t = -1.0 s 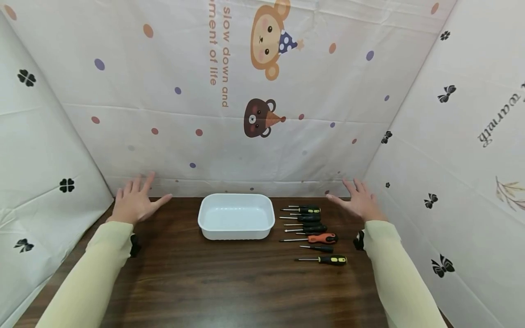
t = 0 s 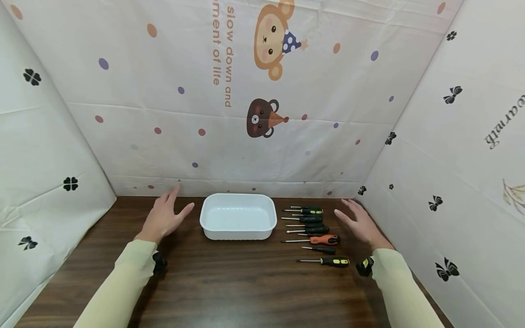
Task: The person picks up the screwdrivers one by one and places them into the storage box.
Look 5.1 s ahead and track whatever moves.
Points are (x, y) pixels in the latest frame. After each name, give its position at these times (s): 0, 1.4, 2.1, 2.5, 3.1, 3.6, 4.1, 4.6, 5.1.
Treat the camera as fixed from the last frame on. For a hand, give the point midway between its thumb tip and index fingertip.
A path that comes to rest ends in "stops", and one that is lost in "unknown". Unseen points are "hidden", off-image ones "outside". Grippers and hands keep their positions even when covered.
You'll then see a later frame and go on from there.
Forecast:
black and yellow screwdriver: (329, 261) (329, 261) (329, 261) (328, 261) (328, 261) (328, 261) (328, 261) (327, 261) (324, 252)
left hand: (183, 197) (201, 207) stops
right hand: (343, 207) (346, 236) (345, 251) (345, 256) (341, 262) (339, 263) (339, 264) (338, 265) (335, 257)

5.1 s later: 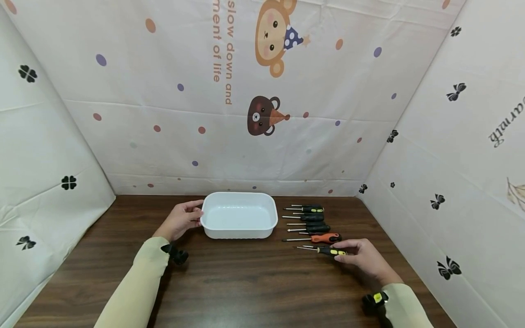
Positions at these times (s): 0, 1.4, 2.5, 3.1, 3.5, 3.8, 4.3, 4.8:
black and yellow screwdriver: (326, 251) (295, 220) (275, 212) (268, 205) (265, 203) (259, 202) (251, 202) (248, 202)
right hand: (337, 255) (307, 224) (286, 216) (277, 209) (273, 206) (268, 204) (260, 204) (256, 204)

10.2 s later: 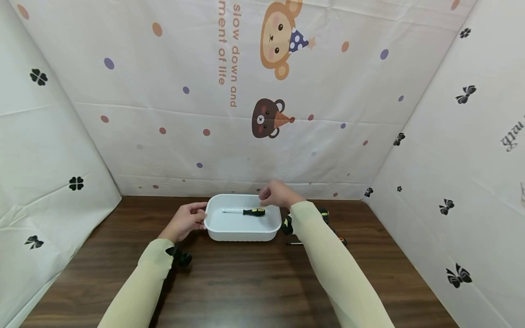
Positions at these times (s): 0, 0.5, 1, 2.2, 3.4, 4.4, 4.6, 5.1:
right hand: (260, 204) (265, 205) (279, 212) (313, 235) (333, 250) (334, 258) stops

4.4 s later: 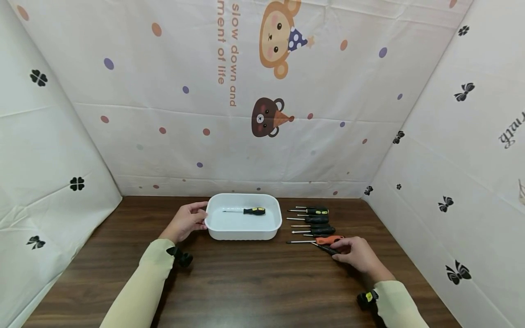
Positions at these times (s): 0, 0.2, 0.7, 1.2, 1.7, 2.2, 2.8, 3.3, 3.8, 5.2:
small black screwdriver: (327, 250) (327, 250) (328, 250) (325, 247) (321, 236) (313, 228) (300, 220) (286, 216) (276, 211) (253, 212)
right hand: (334, 256) (334, 257) (337, 257) (335, 251) (332, 240) (322, 231) (307, 223) (296, 217) (284, 214) (259, 212)

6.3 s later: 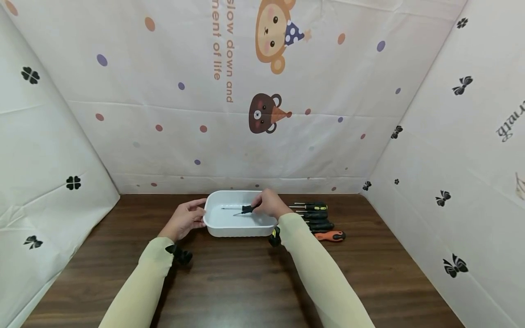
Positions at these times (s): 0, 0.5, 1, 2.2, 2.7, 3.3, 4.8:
right hand: (254, 212) (255, 215) (255, 215) (255, 216) (257, 216) (260, 215) (275, 209)

